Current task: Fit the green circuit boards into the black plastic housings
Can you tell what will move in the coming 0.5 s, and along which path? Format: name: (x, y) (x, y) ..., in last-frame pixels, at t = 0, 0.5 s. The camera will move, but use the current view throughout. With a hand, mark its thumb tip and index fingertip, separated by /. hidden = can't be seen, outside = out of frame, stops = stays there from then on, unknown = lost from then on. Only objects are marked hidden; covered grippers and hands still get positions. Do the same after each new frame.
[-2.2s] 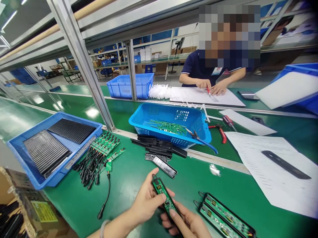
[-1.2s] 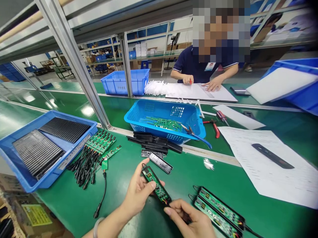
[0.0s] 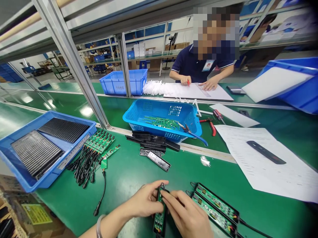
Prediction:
right hand: (169, 201)/(161, 193) (167, 202)/(163, 204)

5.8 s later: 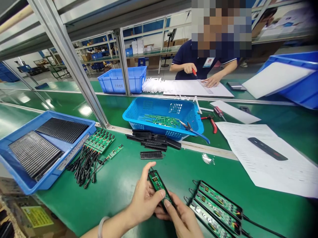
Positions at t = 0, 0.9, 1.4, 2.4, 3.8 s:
green circuit board with cable: (160, 189) (155, 182) (155, 182) (161, 211) hidden
black plastic housing: (161, 190) (155, 183) (155, 183) (162, 212) hidden
left hand: (167, 190)/(153, 164) (161, 181)/(144, 156) (161, 182)/(144, 157) (161, 217)/(170, 180) (167, 191)/(165, 189)
right hand: (162, 199)/(155, 190) (162, 200)/(166, 224) (162, 201)/(159, 206) (171, 204)/(163, 200) unknown

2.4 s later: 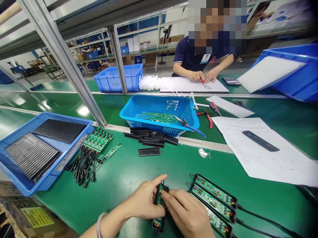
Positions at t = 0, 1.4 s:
left hand: (159, 211)/(168, 176) (165, 186)/(163, 184)

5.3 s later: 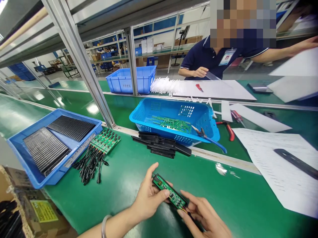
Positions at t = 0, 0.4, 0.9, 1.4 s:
green circuit board with cable: (169, 192) (168, 200) (164, 187) (163, 187)
black plastic housing: (170, 191) (169, 200) (164, 188) (163, 188)
left hand: (170, 191)/(157, 164) (174, 195)/(155, 166) (165, 185)/(154, 167) (165, 186)/(155, 168)
right hand: (180, 211)/(179, 193) (173, 205)/(172, 213) (175, 210)/(178, 220) (173, 208)/(176, 216)

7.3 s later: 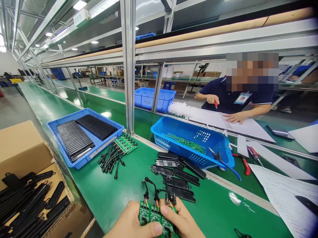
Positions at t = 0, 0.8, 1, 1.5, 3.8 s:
panel of green circuit boards with cables: (157, 219) (162, 221) (163, 220) (164, 224) (140, 162)
panel of green circuit boards with cables: (126, 143) (126, 143) (126, 143) (126, 143) (125, 136)
left hand: (162, 229)/(161, 214) (166, 233)/(149, 233) (159, 217)/(149, 233) (153, 206)/(155, 225) (115, 137)/(120, 132)
right hand: (163, 207)/(163, 211) (160, 210)/(165, 217) (162, 207)/(164, 215) (167, 205)/(164, 212) unknown

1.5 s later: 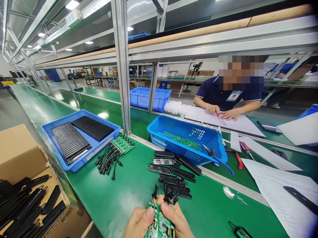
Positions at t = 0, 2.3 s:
panel of green circuit boards with cables: (160, 222) (137, 162)
panel of green circuit boards with cables: (123, 143) (121, 137)
left hand: (150, 205)/(152, 224) (111, 138)/(116, 133)

